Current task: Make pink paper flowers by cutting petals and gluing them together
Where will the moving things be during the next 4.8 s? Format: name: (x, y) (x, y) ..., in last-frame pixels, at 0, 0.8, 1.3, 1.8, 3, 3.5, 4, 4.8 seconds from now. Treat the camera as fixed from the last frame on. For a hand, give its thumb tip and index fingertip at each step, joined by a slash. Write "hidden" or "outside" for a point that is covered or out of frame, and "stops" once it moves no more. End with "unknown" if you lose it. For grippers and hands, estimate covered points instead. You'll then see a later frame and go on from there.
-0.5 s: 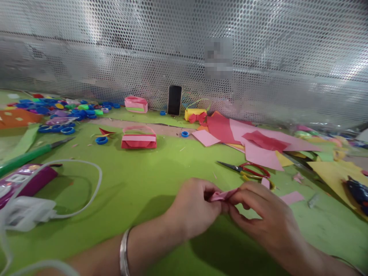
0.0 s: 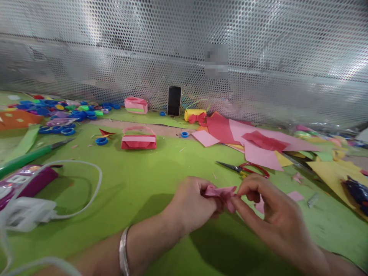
folded pink paper flower: (222, 196) (224, 194) (229, 190) (228, 192) (229, 200) (227, 195) (222, 190) (222, 185)
left hand: (224, 207)/(227, 210) (220, 213)/(226, 189) (212, 169)/(220, 187) (229, 205)/(227, 209) (224, 204)/(224, 214) (223, 198)/(225, 199) (225, 188)/(225, 189) (223, 169)/(218, 192)
right hand: (236, 194)/(241, 201) (225, 196)/(221, 181) (225, 194)/(222, 182) (222, 197)/(221, 187) (229, 201)/(228, 201) (231, 201)/(223, 191) (225, 193)/(224, 193) (225, 188)/(228, 200)

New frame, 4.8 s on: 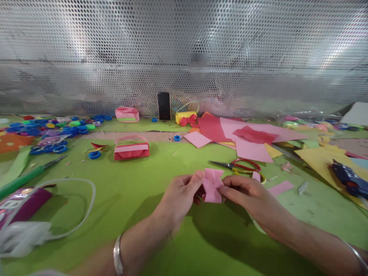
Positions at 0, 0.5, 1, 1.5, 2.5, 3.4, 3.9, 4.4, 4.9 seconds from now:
folded pink paper flower: (212, 186) (207, 182) (205, 178) (202, 178) (207, 184) (206, 184) (201, 180) (199, 179) (188, 168)
pink paper strip: (256, 177) (256, 177) (256, 177) (263, 194) (214, 187) (211, 186) (211, 188) (211, 188) (206, 181)
left hand: (210, 170)/(209, 193) (207, 179)/(209, 187) (202, 179)/(206, 180) (199, 180)/(206, 179) (207, 184)/(210, 188) (204, 187)/(208, 196) (202, 180)/(207, 187) (204, 179)/(206, 184) (193, 167)/(194, 173)
right hand: (216, 188)/(221, 199) (261, 166)/(261, 169) (283, 188)/(272, 191) (265, 178)/(254, 185) (214, 188)/(213, 194) (209, 190)/(209, 197) (212, 191)/(217, 203) (212, 190)/(219, 203) (213, 192)/(223, 207)

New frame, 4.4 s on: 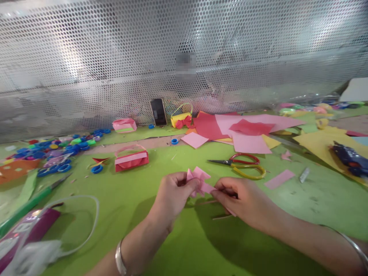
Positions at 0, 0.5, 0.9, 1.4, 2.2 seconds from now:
folded pink paper flower: (198, 181) (185, 171) (172, 170) (188, 181) (203, 199)
pink paper strip: (209, 189) (203, 182) (193, 170) (212, 184) (208, 187)
left hand: (203, 180)/(205, 185) (190, 170)/(192, 175) (179, 166)/(181, 166) (188, 189)/(193, 171) (206, 188)/(203, 182)
right hand: (211, 190)/(220, 202) (213, 192)/(224, 206) (222, 191)/(214, 190) (219, 188)/(229, 202) (209, 190)/(222, 201)

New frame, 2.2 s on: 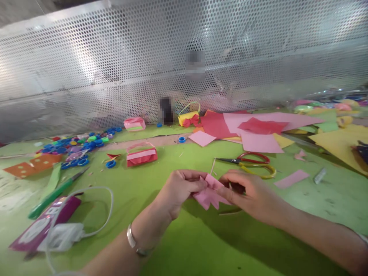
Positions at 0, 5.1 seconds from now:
left hand: (213, 184)/(210, 178) (200, 174)/(202, 197)
right hand: (216, 185)/(228, 197) (181, 193)/(201, 189)

